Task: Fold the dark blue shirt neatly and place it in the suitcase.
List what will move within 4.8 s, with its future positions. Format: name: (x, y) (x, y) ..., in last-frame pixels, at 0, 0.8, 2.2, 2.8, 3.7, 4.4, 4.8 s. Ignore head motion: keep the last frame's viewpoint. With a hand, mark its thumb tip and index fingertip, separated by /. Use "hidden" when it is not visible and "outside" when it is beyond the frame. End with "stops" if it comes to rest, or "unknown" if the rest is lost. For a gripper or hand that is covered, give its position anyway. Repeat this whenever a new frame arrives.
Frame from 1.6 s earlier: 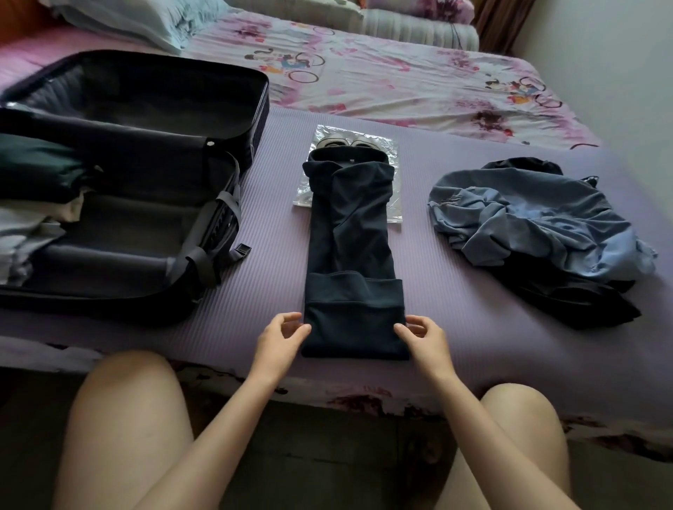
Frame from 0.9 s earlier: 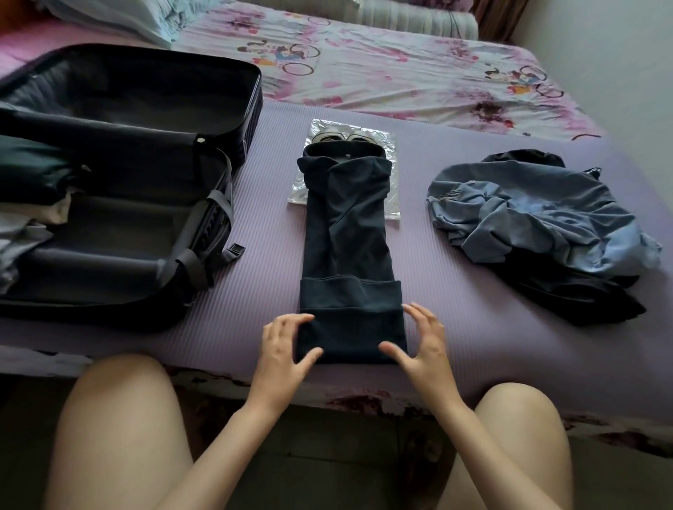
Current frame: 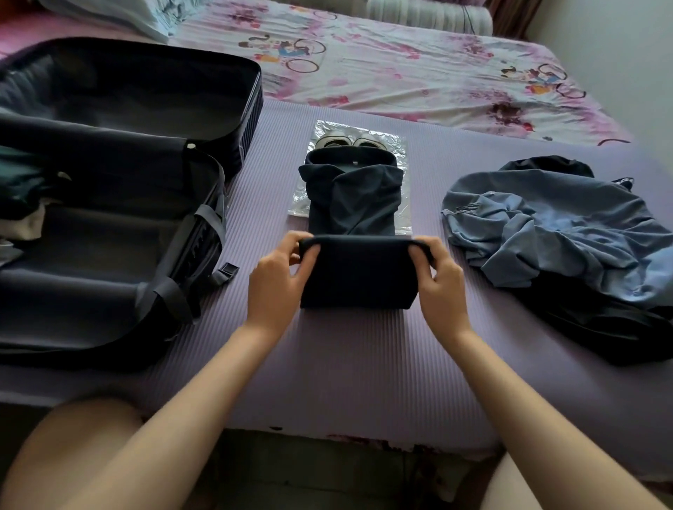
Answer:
dark blue shirt: (355, 233) (356, 242) (356, 274) (358, 223) (357, 227) (357, 227) (342, 258)
left hand: (318, 245)/(312, 240) (320, 268)/(313, 265) (316, 345)/(318, 316) (331, 168)/(316, 170) (322, 246)/(311, 244) (336, 215)/(315, 201) (310, 247)/(300, 220)
right hand: (413, 247)/(406, 245) (399, 294)/(398, 296) (396, 346)/(390, 319) (399, 175)/(401, 185) (389, 254)/(399, 255) (375, 216)/(399, 214) (364, 258)/(372, 236)

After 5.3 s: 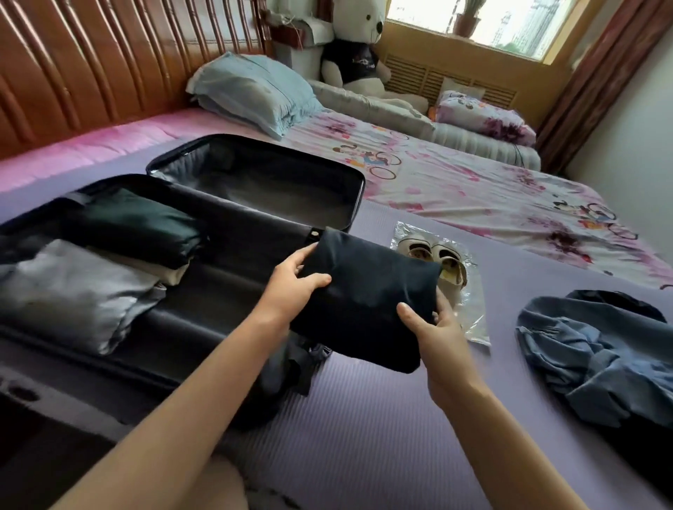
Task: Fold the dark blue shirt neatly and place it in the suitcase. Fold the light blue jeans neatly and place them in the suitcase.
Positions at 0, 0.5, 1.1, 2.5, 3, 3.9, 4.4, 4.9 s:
dark blue shirt: (367, 300) (96, 239) (66, 262) hidden hidden hidden hidden hidden
light blue jeans: (602, 358) (602, 358) (602, 358) (602, 358) (669, 378) (646, 407) (634, 408) (559, 389)
left hand: (328, 276)/(325, 238) (50, 217)/(61, 188) (61, 238)/(56, 220) (488, 351)/(489, 351) (508, 372)/(510, 378) (508, 375)/(504, 360) (488, 383)/(487, 367) (409, 327)/(410, 304)
right hand: (398, 308)/(411, 276) (110, 241)/(166, 222) (39, 283)/(102, 230) (566, 385)/(574, 361) (595, 380)/(592, 379) (620, 485)/(617, 456) (596, 460)/(615, 421) (528, 462)/(531, 428)

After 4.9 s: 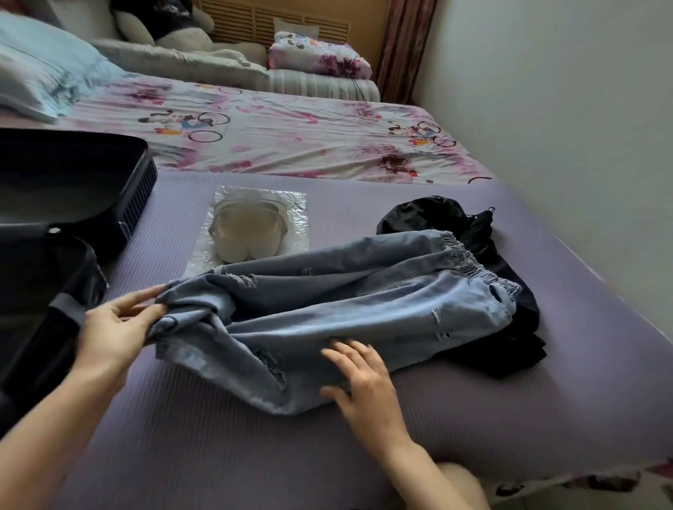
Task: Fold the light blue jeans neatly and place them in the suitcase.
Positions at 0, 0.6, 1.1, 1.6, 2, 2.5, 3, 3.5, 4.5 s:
light blue jeans: (342, 310) (294, 318) (296, 325) (297, 347) (285, 343) (311, 339) (333, 360) (326, 367) (352, 347)
left hand: (162, 307)/(162, 281) (266, 401)/(267, 380) (257, 414)/(255, 418) (242, 437)/(246, 444) (338, 401)/(334, 382) (346, 443)/(343, 379) (351, 403)/(348, 383) (328, 308)/(324, 282) (310, 258)/(307, 251)
right hand: (321, 390)/(322, 357) (378, 393)/(363, 369) (402, 368)/(401, 372) (423, 407)/(420, 411) (469, 298)/(497, 288) (514, 285)/(518, 280) (556, 348)/(563, 339) (472, 263)/(483, 280) (494, 247)/(511, 243)

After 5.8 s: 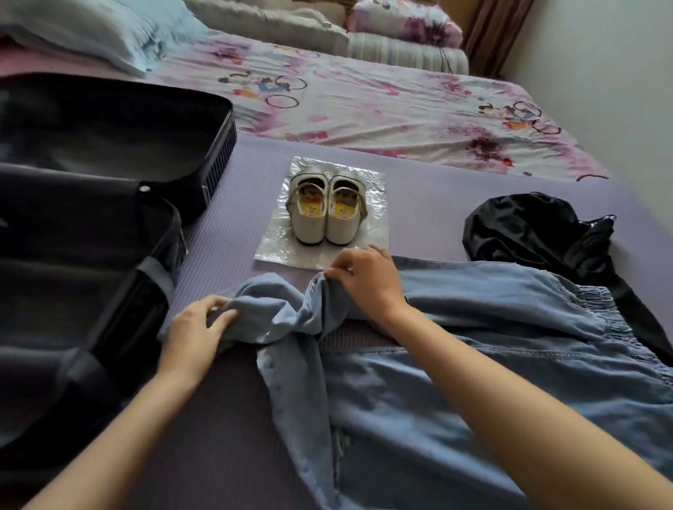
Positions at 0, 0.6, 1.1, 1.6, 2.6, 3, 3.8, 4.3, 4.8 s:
light blue jeans: (452, 363) (438, 358) (445, 375) (449, 390) (401, 379) (390, 381) (397, 373) (346, 376) (348, 390)
left hand: (235, 313)/(232, 306) (253, 328)/(263, 313) (266, 411)/(257, 418) (220, 462)/(217, 468) (195, 408)/(181, 385) (202, 409)/(191, 386) (211, 384)/(214, 373) outside outside
right hand: (327, 266)/(332, 267) (353, 299)/(351, 282) (335, 499)/(333, 476) (340, 441)/(338, 410) (238, 313)/(239, 312) (274, 202)/(288, 203) (234, 336)/(235, 335) (124, 268)/(116, 264) (166, 320)/(177, 295)

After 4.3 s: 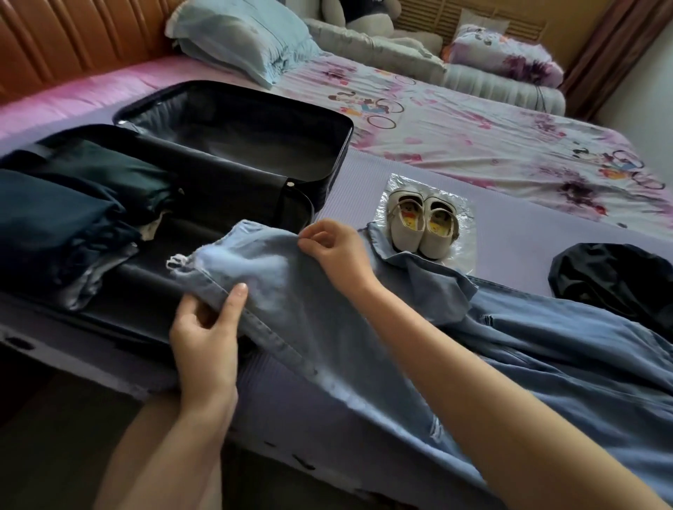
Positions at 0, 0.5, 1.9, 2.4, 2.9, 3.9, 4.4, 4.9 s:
light blue jeans: (473, 358) (463, 373) (456, 372) (463, 385) (463, 375) (483, 405) (483, 408) (497, 411)
left hand: (243, 284)/(233, 274) (205, 303)/(190, 285) (367, 282)/(369, 277) (373, 247)/(352, 256) (352, 228)/(336, 208) (223, 376)/(219, 364) (196, 390)/(192, 377) (223, 364)/(209, 338)
right hand: (300, 243)/(299, 239) (307, 288)/(312, 271) (416, 261)/(422, 257) (395, 312)/(392, 307) (479, 292)/(486, 295) (435, 453)/(434, 460) (418, 455)/(412, 462) (408, 399)/(401, 386)

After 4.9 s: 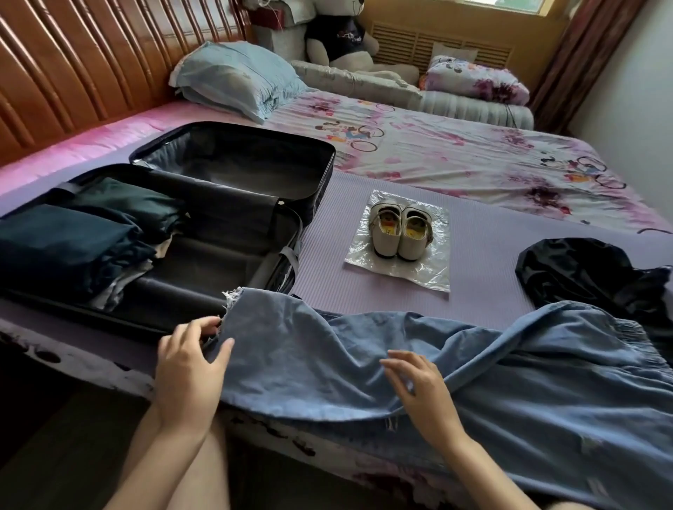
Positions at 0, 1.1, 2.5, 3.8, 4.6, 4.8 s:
light blue jeans: (457, 373) (418, 374) (462, 386) (454, 395) (453, 396) (442, 394)
left hand: (229, 345)/(217, 324) (461, 368)/(466, 358) (478, 447)/(480, 445) (484, 417)/(477, 368) (400, 344)/(400, 320) (361, 338)/(355, 321)
right hand: (385, 370)/(379, 362) (551, 322)/(533, 309) outside outside (600, 376)/(599, 360) (492, 373)/(486, 358)

